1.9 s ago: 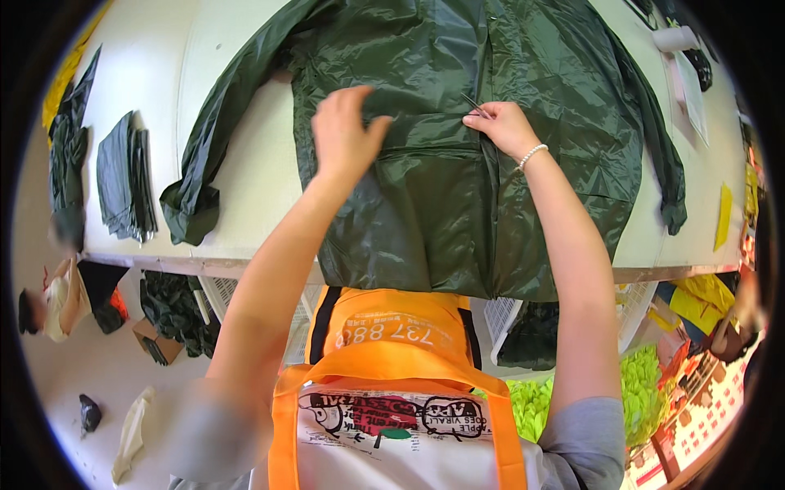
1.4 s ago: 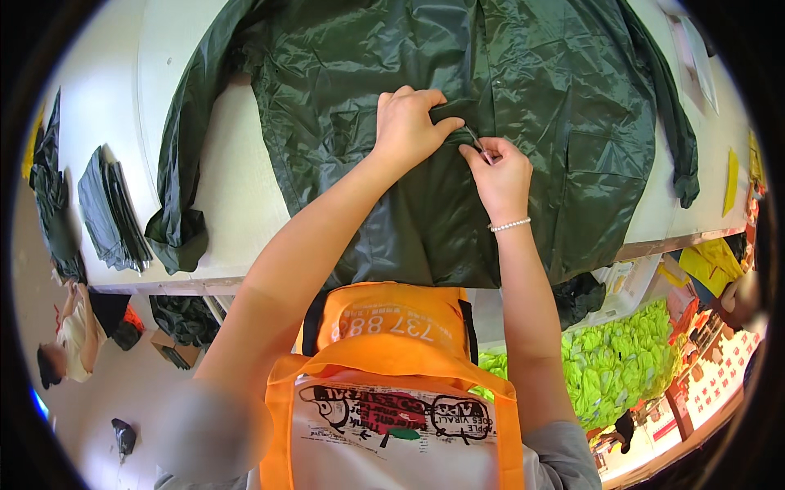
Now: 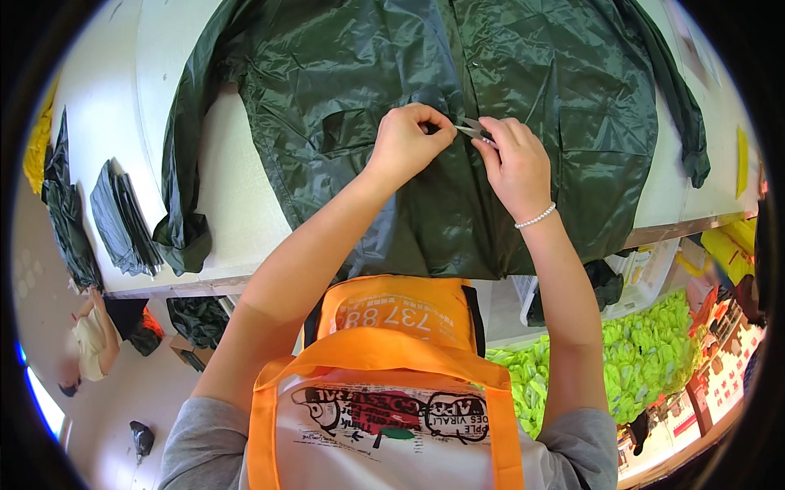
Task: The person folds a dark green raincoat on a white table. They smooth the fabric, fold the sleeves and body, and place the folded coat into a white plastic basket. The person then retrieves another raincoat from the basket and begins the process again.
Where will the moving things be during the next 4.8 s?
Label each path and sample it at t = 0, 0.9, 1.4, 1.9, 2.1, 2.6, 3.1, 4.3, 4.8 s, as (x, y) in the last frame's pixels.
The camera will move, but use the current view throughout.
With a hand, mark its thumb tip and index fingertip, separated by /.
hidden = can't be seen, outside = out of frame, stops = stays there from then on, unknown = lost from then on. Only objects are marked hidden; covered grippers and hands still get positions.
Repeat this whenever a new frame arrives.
dark green raincoat: (456, 86) (455, 84) (456, 90) (452, 86) (446, 78) (450, 80) (437, 74) (394, 58) (401, 50)
small thread snips: (476, 132) (480, 127) (471, 144) (479, 136) (485, 143) (485, 142) (472, 133) (344, 149) (344, 138)
left hand: (449, 132)/(444, 128) (450, 133)/(445, 128) (449, 131)/(446, 127) (422, 134)/(411, 115) (436, 107)/(431, 87) (447, 134)/(451, 126) (445, 131)/(447, 126) (335, 126)/(325, 136) (324, 123)/(323, 129)
right hand: (478, 140)/(486, 123) (477, 133)/(483, 123) (475, 152)/(479, 139) (480, 146)/(485, 129) (483, 152)/(487, 138) (481, 151)/(486, 138) (478, 138)/(483, 133) (346, 158)/(347, 142) (348, 145)/(346, 128)

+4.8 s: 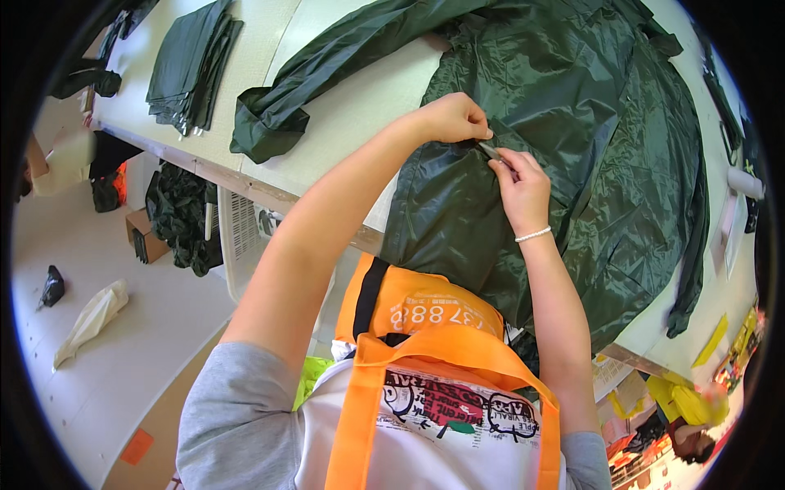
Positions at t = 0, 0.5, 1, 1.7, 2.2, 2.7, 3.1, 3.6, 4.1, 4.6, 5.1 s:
dark green raincoat: (577, 135) (563, 145) (537, 138) (469, 169) (472, 189) (491, 182) (497, 184) (493, 182) (511, 205) (483, 226) (455, 249)
small thread snips: (495, 156) (526, 171) (505, 162) (362, 193) (347, 235) (396, 194) (369, 208) (395, 207) (470, 197) (433, 248) (397, 295)
left hand: (488, 133)/(478, 135) (449, 224)/(453, 184) (256, 112)/(265, 109) (292, 157)/(303, 111) (325, 183)/(355, 130) (354, 187)/(361, 183) (347, 166)/(354, 164) (321, 143)/(333, 149) (324, 239)/(335, 136) (327, 169)/(310, 168) (311, 246)/(276, 235)
right hand: (495, 163)/(502, 150) (516, 168)/(536, 148) (504, 154)/(513, 135) (335, 195)/(344, 200) (352, 227)/(333, 207) (370, 189)/(386, 185) (359, 219)/(381, 208) (359, 218)/(382, 196) (436, 177)/(467, 183) (329, 241)/(356, 243) (359, 280)/(381, 290)

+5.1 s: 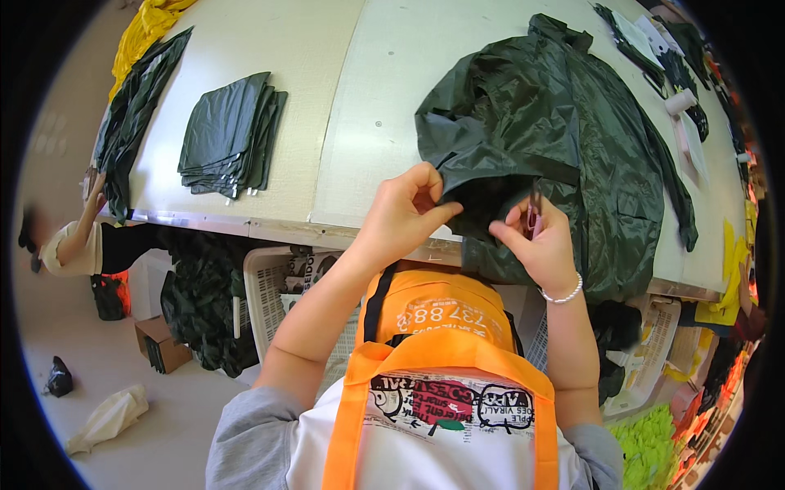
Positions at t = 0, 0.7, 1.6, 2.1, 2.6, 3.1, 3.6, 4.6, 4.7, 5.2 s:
dark green raincoat: (558, 153) (558, 157) (573, 159) (579, 173) (587, 175) (586, 169) (583, 172) (588, 175) (589, 174) (600, 168)
small thread snips: (532, 213) (542, 247) (508, 240) (631, 264) (629, 229) (618, 195) (614, 191) (647, 223) (652, 230) (646, 179)
left hand: (453, 212)/(428, 203) (446, 200)/(454, 181) (351, 184)/(349, 172) (534, 258)/(535, 217) (517, 191)/(521, 185) (532, 217)/(530, 213) (609, 191)/(608, 187) (579, 281)/(571, 284) (579, 291)/(572, 297) (643, 246)/(647, 219)
right hand: (500, 221)/(520, 217) (521, 233)/(533, 223) (483, 248)/(502, 237) (631, 261)/(631, 252) (631, 231)/(628, 221) (613, 196)/(613, 188) (611, 192)/(611, 189) (647, 229)/(647, 213) (649, 229)/(650, 217) (639, 183)/(640, 189)

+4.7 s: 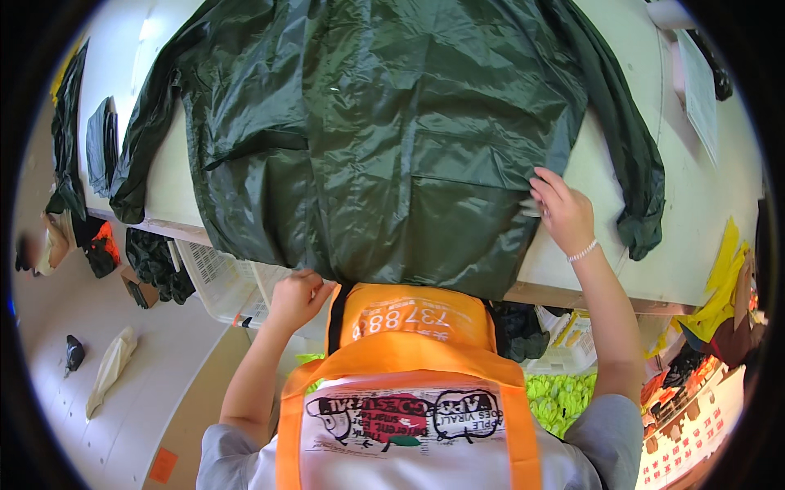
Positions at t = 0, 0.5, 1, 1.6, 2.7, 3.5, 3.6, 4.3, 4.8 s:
dark green raincoat: (368, 110) (378, 100) (388, 86) (400, 89) (413, 105) (461, 281) (458, 282) (378, 208) (449, 243)
small thread snips: (536, 206) (553, 108) (547, 110) (539, 171) (666, 256) (593, 329) (593, 329) (594, 305) (607, 293)
left hand: (329, 286)/(314, 293) (500, 232)/(516, 188) (528, 166)/(524, 157) (518, 151)/(511, 149) (417, 279)/(411, 271) (548, 316)/(538, 312) (548, 316)/(538, 312) (559, 300)/(556, 282) (557, 307)/(556, 292)
right hand: (534, 201)/(535, 182) (532, 113)/(538, 124) (527, 117)/(528, 124) (536, 179)/(548, 179) (654, 239)/(654, 236) (574, 316)/(584, 315) (573, 316)/(583, 315) (579, 292)/(586, 291) (586, 290)/(583, 283)

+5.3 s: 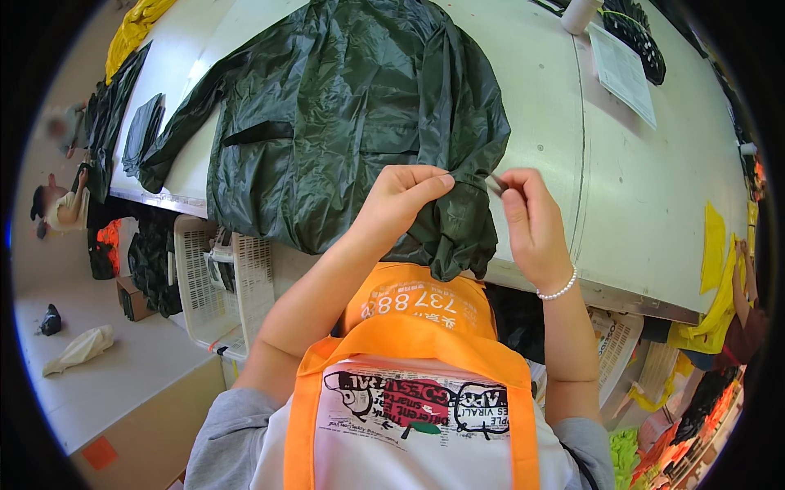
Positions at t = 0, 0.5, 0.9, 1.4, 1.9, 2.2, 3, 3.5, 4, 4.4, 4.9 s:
dark green raincoat: (350, 122) (352, 123) (352, 124) (353, 122) (354, 122) (357, 122) (329, 129) (335, 121) (346, 115) (352, 115) (357, 117)
small thread snips: (498, 185) (486, 193) (489, 196) (500, 200) (512, 228) (521, 189) (595, 140) (609, 207) (564, 248) (597, 265) (571, 274)
left hand: (446, 180)/(456, 189) (455, 186)/(465, 195) (453, 188)/(463, 196) (462, 212)/(459, 206) (433, 230)/(441, 225) (435, 236)/(446, 234) (529, 239)/(513, 183) (484, 208)/(480, 191) (427, 190)/(408, 182) (452, 203)/(464, 184) (479, 217)/(480, 209)
right hand: (502, 188)/(504, 186) (484, 204)/(498, 193) (484, 205)/(497, 196) (480, 209)/(489, 195) (478, 229)/(475, 220) (500, 193)/(500, 200) (548, 135)/(555, 136) (580, 178)/(591, 199) (556, 233)/(570, 239) (573, 233)/(582, 256) (531, 260)/(540, 259)

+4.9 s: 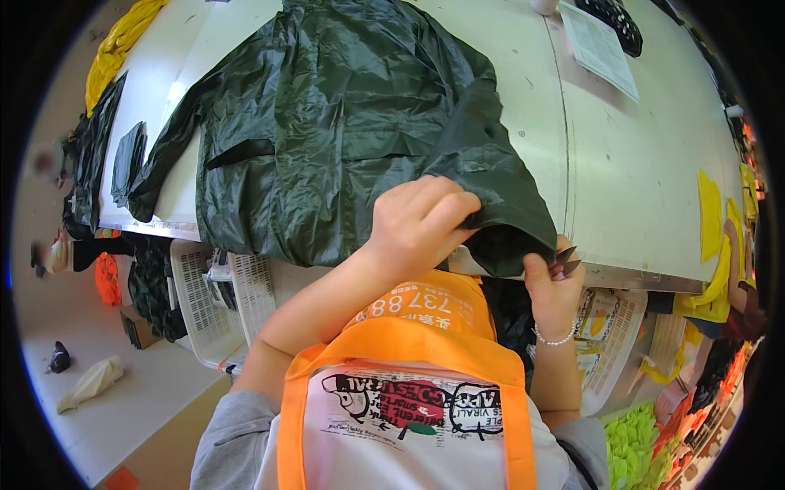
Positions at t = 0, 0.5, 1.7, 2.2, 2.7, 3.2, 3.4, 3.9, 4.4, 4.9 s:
dark green raincoat: (331, 129) (336, 127) (327, 130) (313, 120) (303, 111) (312, 156) (300, 159) (288, 163) (283, 170) (310, 169)
small thread snips: (564, 263) (595, 251) (558, 235) (471, 259) (410, 275) (371, 284) (371, 278) (369, 248) (373, 249) (326, 276)
left hand: (465, 215)/(464, 208) (455, 209)/(465, 190) (467, 279)/(484, 238) (270, 225)/(256, 196) (276, 86)/(259, 67) (308, 284)/(315, 277) (313, 269)/(318, 251) (336, 250)/(335, 244) (341, 265)/(331, 246) (282, 273)/(292, 279)
right hand: (523, 253)/(532, 251) (560, 250)/(574, 235) (522, 221)/(523, 210) (399, 246)/(395, 217) (401, 76)/(402, 59) (370, 295)/(357, 278) (361, 274)/(360, 270) (353, 255)/(370, 240) (367, 254)/(375, 244) (321, 283)/(327, 272)

